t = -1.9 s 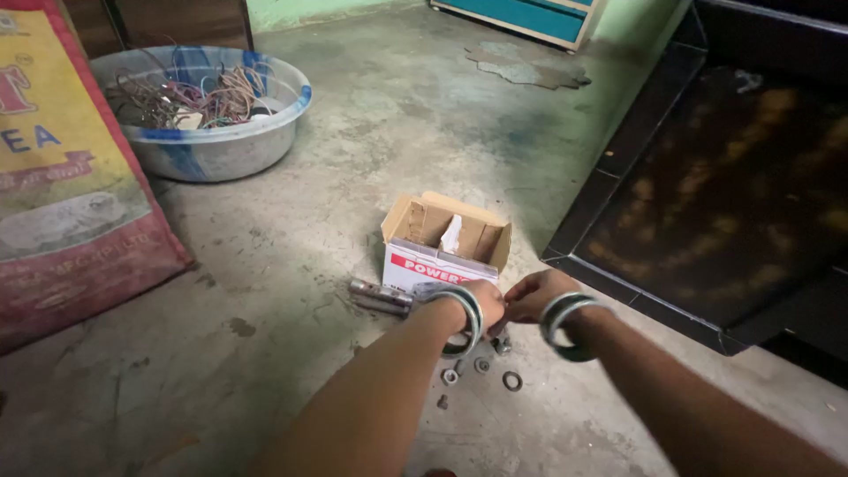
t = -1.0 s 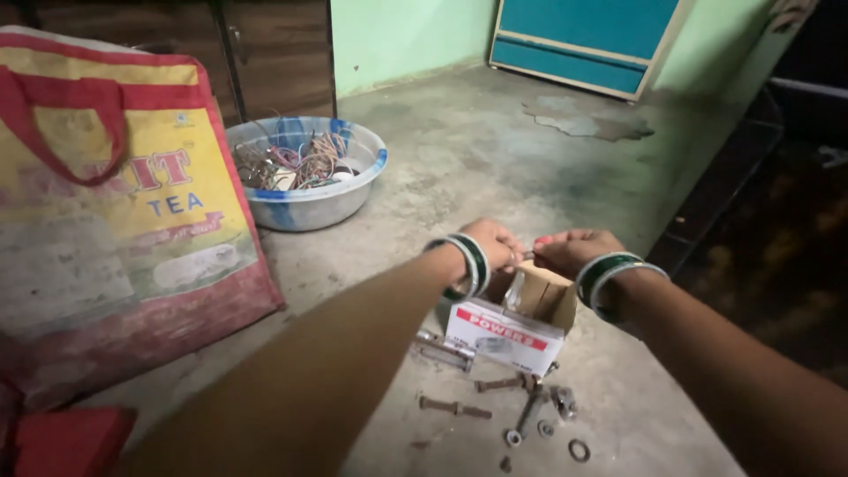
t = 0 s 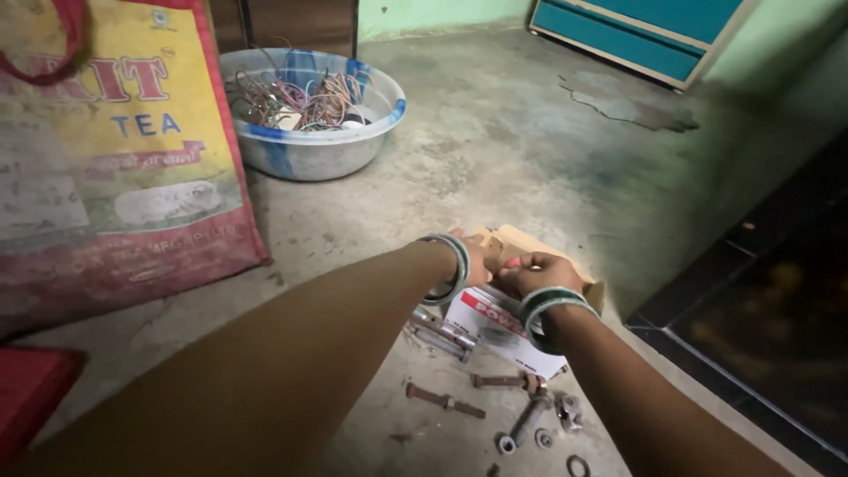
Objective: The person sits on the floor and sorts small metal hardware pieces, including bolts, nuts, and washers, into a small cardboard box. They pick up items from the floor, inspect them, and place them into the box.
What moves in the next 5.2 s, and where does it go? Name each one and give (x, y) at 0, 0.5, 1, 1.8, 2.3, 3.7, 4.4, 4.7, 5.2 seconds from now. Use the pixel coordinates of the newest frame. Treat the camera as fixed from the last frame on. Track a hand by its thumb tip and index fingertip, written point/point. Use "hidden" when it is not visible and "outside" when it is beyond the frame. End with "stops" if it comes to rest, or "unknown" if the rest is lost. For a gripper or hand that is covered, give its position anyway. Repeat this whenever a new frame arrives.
small steel bolt: (504, 259) (495, 274) hidden hidden hidden hidden hidden hidden hidden
long rusty bolt: (445, 400) (445, 400) (445, 400) (494, 337) (528, 293) (581, 190) (558, 221) (562, 214) (570, 213)
small hex nut: (448, 401) (448, 401) (448, 401) hidden hidden (588, 198) (560, 225) (573, 223) (575, 219)
left hand: (490, 280)/(488, 260) (488, 295)/(484, 250) (486, 296)/(465, 238) (428, 384)/(442, 366) (503, 255)/(505, 262) (535, 175)/(526, 186) (518, 186)/(505, 211) (534, 190)/(529, 194) (545, 193)/(537, 196)
right hand: (504, 272)/(505, 268) (502, 275)/(507, 269) (494, 284)/(496, 270) (464, 407)/(467, 393) (537, 291)/(529, 290) (600, 174)/(577, 202) (583, 200)/(582, 208) (569, 212)/(560, 216) (579, 201)/(567, 215)

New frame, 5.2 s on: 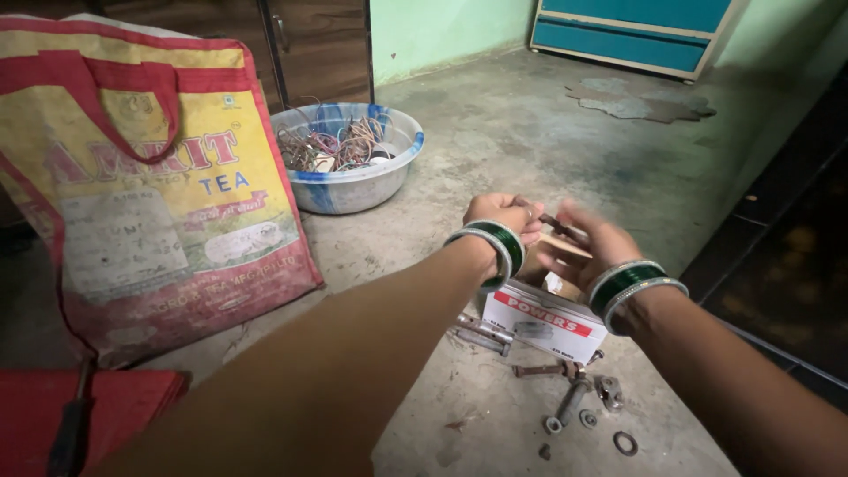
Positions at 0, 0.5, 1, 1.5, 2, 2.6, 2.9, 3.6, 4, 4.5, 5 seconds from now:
long rusty bolt: (551, 221) (556, 230) (542, 241) (535, 246) (537, 258) (537, 260) (536, 256) (542, 242) (538, 245) (534, 251) (532, 260)
small hex nut: (556, 225) (560, 231) (552, 248) (544, 253) (544, 266) (548, 268) (548, 266) (554, 255) (550, 254) (545, 261) (541, 267)
left hand: (540, 205)/(534, 208) (536, 211)/(531, 212) (529, 222)/(527, 223) (526, 233)/(524, 232) (518, 239)/(513, 237) (519, 244)/(516, 241) (519, 241)/(515, 238) (534, 230)/(528, 228) (524, 233)/(519, 229) (521, 236)/(518, 233) (512, 246)/(509, 243)
right hand: (570, 208)/(562, 221) (590, 211)/(573, 233) (552, 232)/(542, 245) (551, 252)/(549, 245) (558, 253)/(555, 251) (545, 248)/(531, 260) (551, 248)/(535, 266) (552, 235)/(541, 246) (552, 240)/(551, 250) (550, 254)/(549, 250) (552, 252)/(549, 252)

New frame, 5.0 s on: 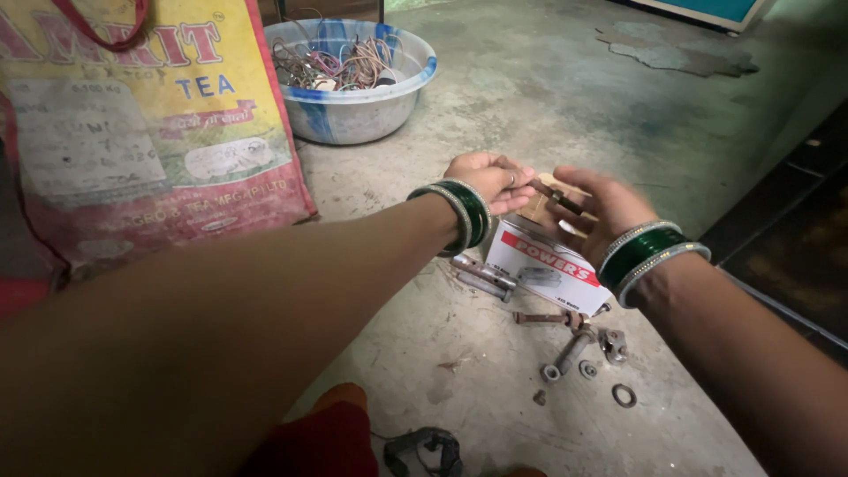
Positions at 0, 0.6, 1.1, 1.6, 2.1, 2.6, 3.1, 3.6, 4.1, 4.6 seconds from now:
long rusty bolt: (546, 191) (542, 190) (538, 185) (529, 179) (535, 176) (527, 185) (520, 180) (532, 170) stops
left hand: (525, 172)/(522, 170) (529, 180)/(523, 177) (533, 167)/(519, 178) (533, 162)/(523, 173) (534, 164)/(526, 168) (526, 175)/(507, 171) (531, 185)/(526, 186) (543, 171)/(541, 174) (540, 168)/(532, 175) (543, 167)/(532, 176)
right hand: (572, 179)/(567, 180) (560, 190)/(561, 182) (560, 189)/(555, 187) (555, 195)/(556, 188) (558, 192)/(561, 185) (547, 198)/(550, 190) (545, 204)/(546, 198) (555, 198)/(559, 190) (565, 191)/(561, 191) (562, 199)/(568, 192)

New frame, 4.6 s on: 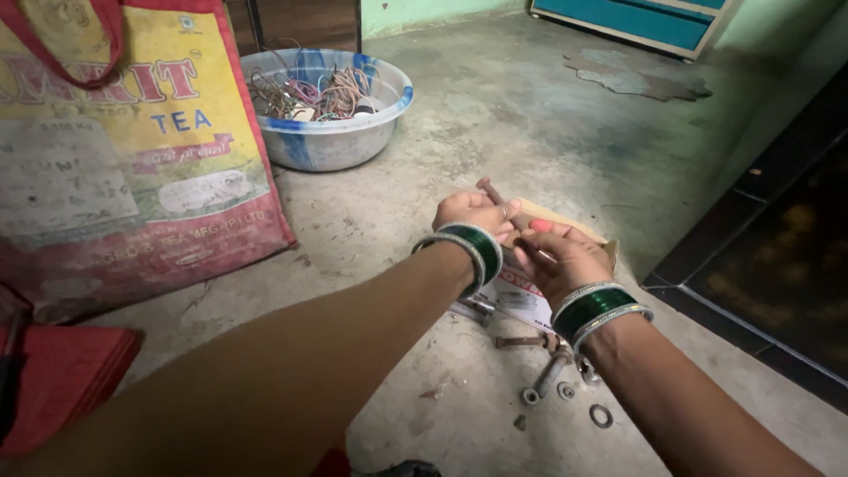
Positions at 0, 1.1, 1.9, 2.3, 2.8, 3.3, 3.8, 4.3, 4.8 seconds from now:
long rusty bolt: (502, 207) (504, 216) (493, 218) (494, 217) (488, 219) (492, 224) (481, 222) stops
small hex nut: (521, 237) (529, 242) (517, 248) (515, 248) (513, 248) (520, 252) (507, 248) (508, 250) (502, 248)
left hand: (514, 202)/(504, 210) (521, 210)/(511, 218) (515, 218)/(507, 222) (517, 216)/(508, 224) (510, 215)/(497, 227) (510, 216)/(496, 228) (495, 205)/(488, 218) (494, 221)/(498, 218) (500, 214)/(491, 224)
right hand: (532, 232)/(538, 225) (542, 230)/(526, 244) (528, 249)/(532, 243) (526, 244)/(531, 240) (525, 247)/(533, 240) (533, 240)/(528, 253) (502, 249)/(517, 236) (522, 242)/(521, 240) (510, 241)/(508, 243)

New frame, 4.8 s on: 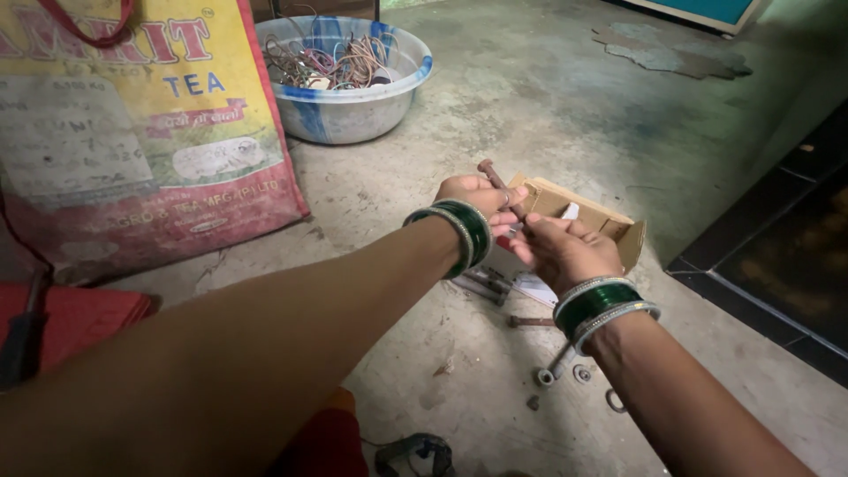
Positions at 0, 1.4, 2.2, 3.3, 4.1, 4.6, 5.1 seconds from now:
small hex nut: (525, 224) (532, 226) (528, 225) (528, 233) (532, 216) (543, 218) (554, 221)
left hand: (525, 187)/(513, 198) (531, 188)/(517, 193) (524, 185)/(510, 194) (524, 191)/(506, 203) (517, 167)/(517, 178) (528, 167)/(527, 181) (539, 177)/(531, 191)
right hand: (535, 216)/(532, 219) (556, 211)/(546, 232) (558, 203)/(537, 225) (548, 210)/(540, 228) (540, 216)/(553, 210) (543, 218)/(557, 210) (545, 226)/(561, 219)

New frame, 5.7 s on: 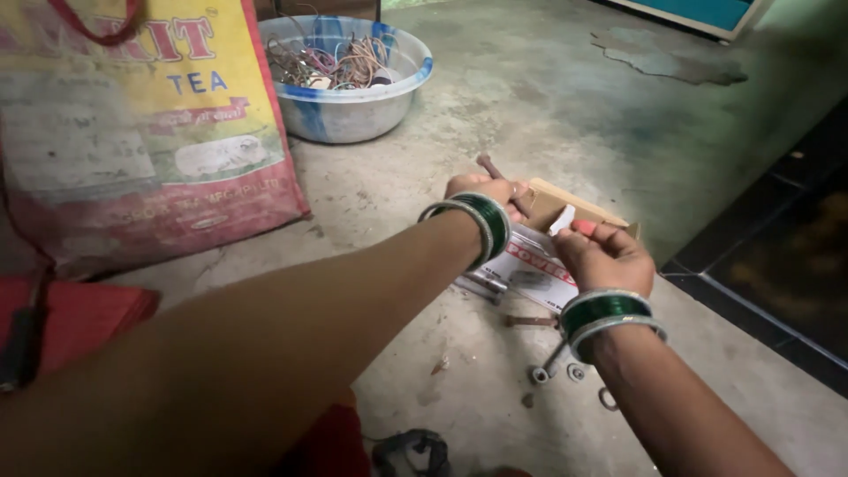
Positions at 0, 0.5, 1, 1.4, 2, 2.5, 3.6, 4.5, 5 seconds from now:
long rusty bolt: (505, 186) (504, 206) (511, 191) (523, 191) (526, 196) (524, 196) (542, 195) hidden hidden
small hex nut: (567, 233) (581, 230) (592, 216) (597, 209) (607, 222) (616, 233) hidden hidden hidden
left hand: (520, 185)/(514, 190) (497, 176)/(507, 188) (520, 187)/(532, 195) (523, 174)/(534, 203) (530, 184)/(527, 217) (527, 186)/(527, 216) (523, 175)/(535, 189) (521, 200)/(500, 209) (512, 217)/(500, 207)
right hand: (565, 229)/(575, 224) (648, 220)/(599, 222) (627, 207)/(605, 205) (596, 205)/(595, 199) (616, 212)/(618, 217) (618, 233)/(620, 223) (568, 190)/(565, 187) (556, 190)/(559, 184) (558, 213)/(561, 179)

